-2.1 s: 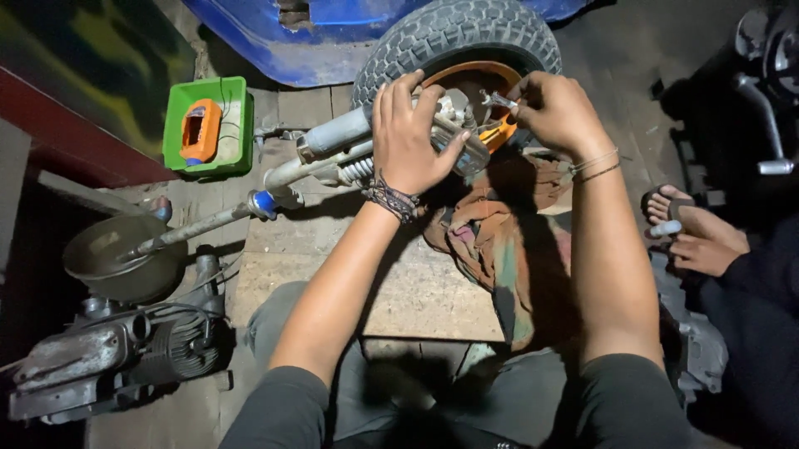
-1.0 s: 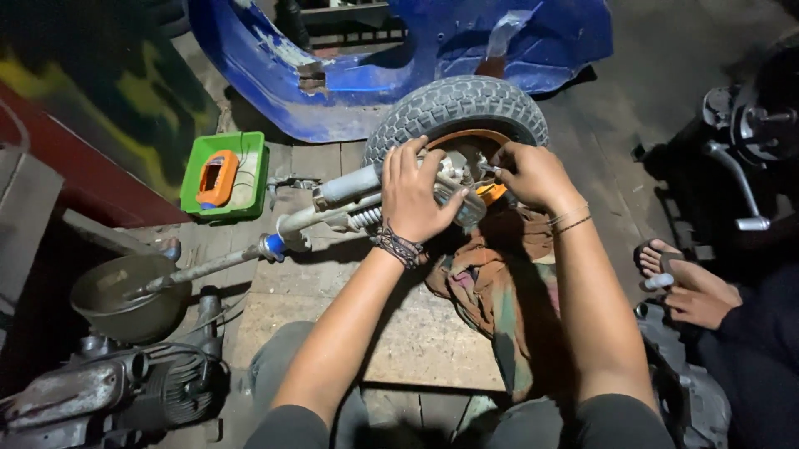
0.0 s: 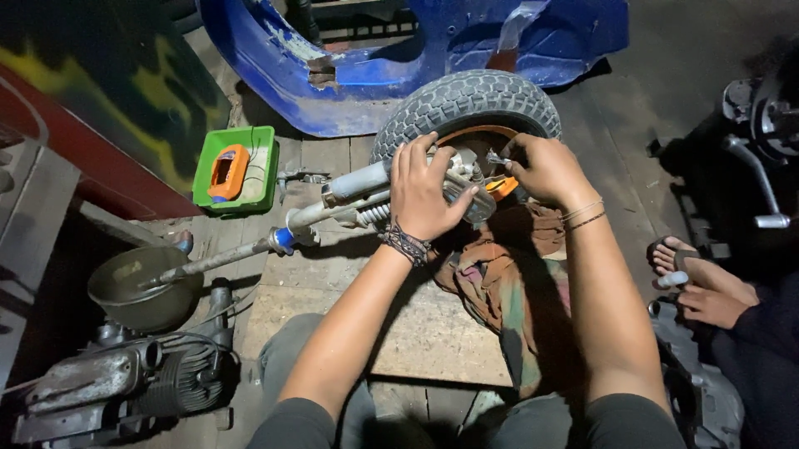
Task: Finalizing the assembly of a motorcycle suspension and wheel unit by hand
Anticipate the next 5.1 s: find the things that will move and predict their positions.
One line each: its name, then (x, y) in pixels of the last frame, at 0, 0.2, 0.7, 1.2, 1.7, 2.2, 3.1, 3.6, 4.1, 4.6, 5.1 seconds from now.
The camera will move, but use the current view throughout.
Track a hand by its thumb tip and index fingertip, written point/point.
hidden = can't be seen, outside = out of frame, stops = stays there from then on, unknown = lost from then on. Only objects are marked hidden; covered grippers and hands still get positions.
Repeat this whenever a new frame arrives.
small metal wrench: (502, 161) (505, 152) (507, 150) (511, 150) (513, 150) (516, 150) (520, 149) hidden hidden hidden hidden
right hand: (510, 165)/(512, 153) (510, 161)/(515, 146) (515, 161)/(523, 144) (517, 171)/(517, 163) (522, 162)/(529, 154) (501, 152)/(505, 150) (521, 150)/(525, 154) (506, 147)/(514, 153) (511, 156)/(512, 157) (521, 171)/(525, 164) (509, 169)/(510, 155)

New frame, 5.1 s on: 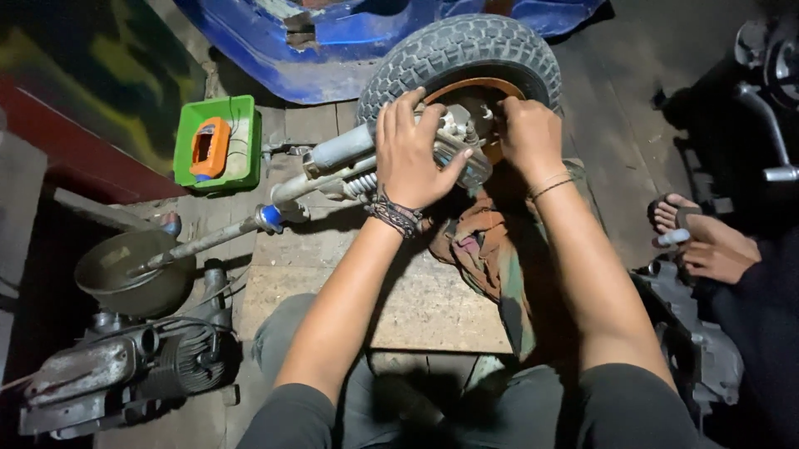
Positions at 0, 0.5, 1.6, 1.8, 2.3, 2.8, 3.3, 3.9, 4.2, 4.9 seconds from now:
small metal wrench: hidden hidden (487, 106) (482, 101) hidden hidden hidden (502, 131) stops
left hand: (468, 150)/(442, 114) (468, 153)/(442, 115) (469, 153)/(444, 114) (470, 148)/(444, 102) (453, 143)/(417, 91) stops
right hand: (505, 128)/(507, 112) (503, 113)/(495, 103) (492, 108)/(486, 97) (486, 103)/(477, 89) (503, 110)/(494, 95) (513, 115)/(512, 111) (523, 126)/(505, 106) (510, 130)/(505, 126) (507, 129)/(501, 122) (512, 128)/(519, 139)

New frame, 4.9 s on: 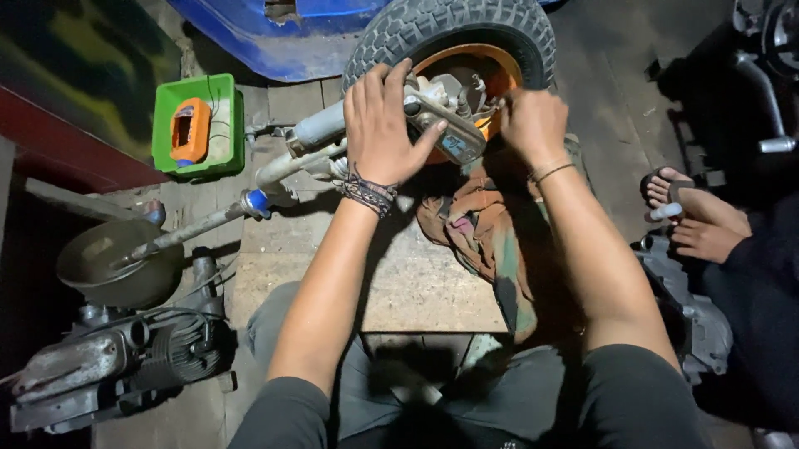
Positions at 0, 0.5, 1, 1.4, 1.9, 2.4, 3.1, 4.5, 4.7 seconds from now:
scooter fork and wheel assembly with orange rim: (431, 95) (430, 97) (432, 95) (433, 95) (431, 101) (433, 100) (432, 99) (418, 105) (417, 104)
small metal wrench: (497, 104) (503, 92) (510, 78) (489, 81) hidden hidden hidden (489, 27) (471, 12)
left hand: (445, 116)/(404, 62) (445, 120)/(404, 65) (446, 118)/(406, 64) (445, 119)/(406, 66) (443, 133)/(408, 67) (440, 128)/(407, 69) (437, 131)/(406, 67) (429, 128)/(386, 81) (427, 132)/(383, 85)
right hand: (507, 100)/(514, 112) (502, 118)/(499, 122) (513, 75)/(512, 76) (494, 81)/(492, 72) (503, 88)/(497, 82) (490, 83)/(476, 57) (500, 85)/(479, 60) (500, 24)/(496, 23) (467, 19)/outside

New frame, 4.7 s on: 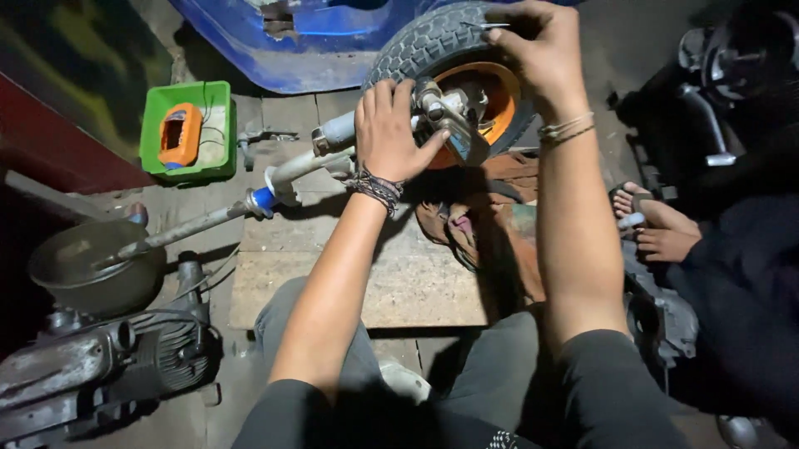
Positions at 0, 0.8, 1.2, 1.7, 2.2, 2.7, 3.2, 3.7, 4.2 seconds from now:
small metal wrench: (492, 26) (453, 72) (464, 78) (464, 82) (440, 70) (443, 79) (449, 82) (468, 84) (443, 83)
right hand: (488, 32)/(487, 14) (458, 60)/(479, 75) (465, 66)/(481, 75) (454, 82)/(464, 91) (441, 61)/(442, 71) (445, 68)/(460, 79) (449, 75)/(463, 88) (467, 74)/(484, 88) (443, 73)/(463, 84)

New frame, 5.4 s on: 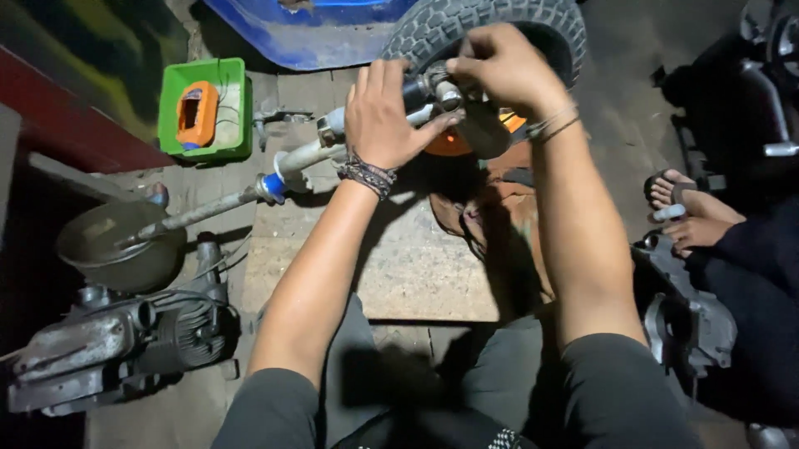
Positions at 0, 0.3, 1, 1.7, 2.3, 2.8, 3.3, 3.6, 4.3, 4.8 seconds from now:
small metal wrench: (447, 69) (450, 62) (456, 75) (468, 51) (478, 78) (505, 54) (470, 84) (459, 81) (477, 74) (540, 72)
right hand: (448, 62)/(477, 72) (453, 50)/(474, 61) (451, 74)/(467, 81) (479, 37)/(485, 23) (485, 73)/(490, 70) (520, 45)/(521, 36) (476, 77)/(488, 79) (466, 79)/(476, 83) (485, 65)/(490, 80) (549, 61)/(569, 78)

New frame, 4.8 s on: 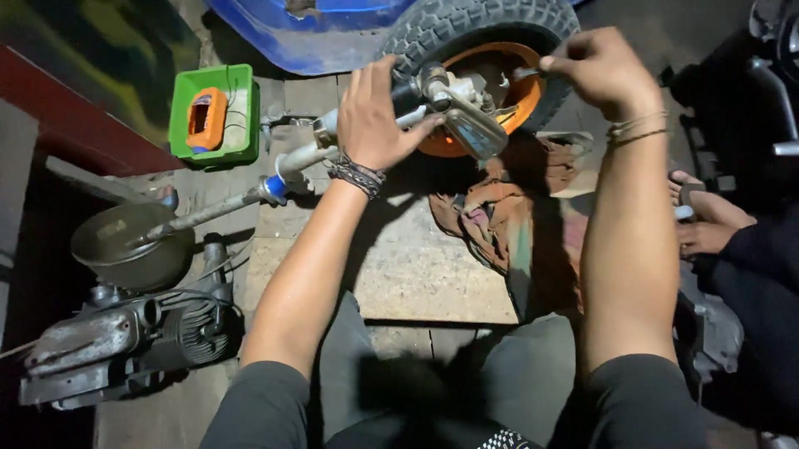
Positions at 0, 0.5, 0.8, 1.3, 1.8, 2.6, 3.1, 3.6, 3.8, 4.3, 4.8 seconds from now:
scooter fork and wheel assembly with orange rim: (438, 87) (439, 90) (438, 88) (438, 89) (440, 90) (441, 89) (444, 90) (453, 95) (453, 96) (454, 92) (442, 96)
small metal wrench: (532, 71) (485, 97) (483, 99) (510, 112) (498, 109) (511, 113) (518, 110) (507, 108) (502, 115) (521, 107) (493, 118)
left hand: (447, 115)/(397, 61) (447, 119)/(399, 65) (447, 117)/(399, 64) (448, 119)/(400, 66) (446, 117)/(400, 66) (447, 115)/(401, 65) (453, 118)/(404, 64) (479, 124)/(444, 67) (474, 125)/(442, 67) (470, 122)/(446, 66) (462, 136)/(439, 71)
right hand: (541, 60)/(561, 77) (489, 90)/(495, 102) (488, 92)/(502, 105) (522, 100)/(532, 112) (504, 103)/(511, 107) (518, 114)/(534, 124) (529, 103)/(543, 114) (512, 98)/(526, 109) (509, 114)/(520, 117) (532, 102)/(556, 111) (509, 121)/(518, 121)

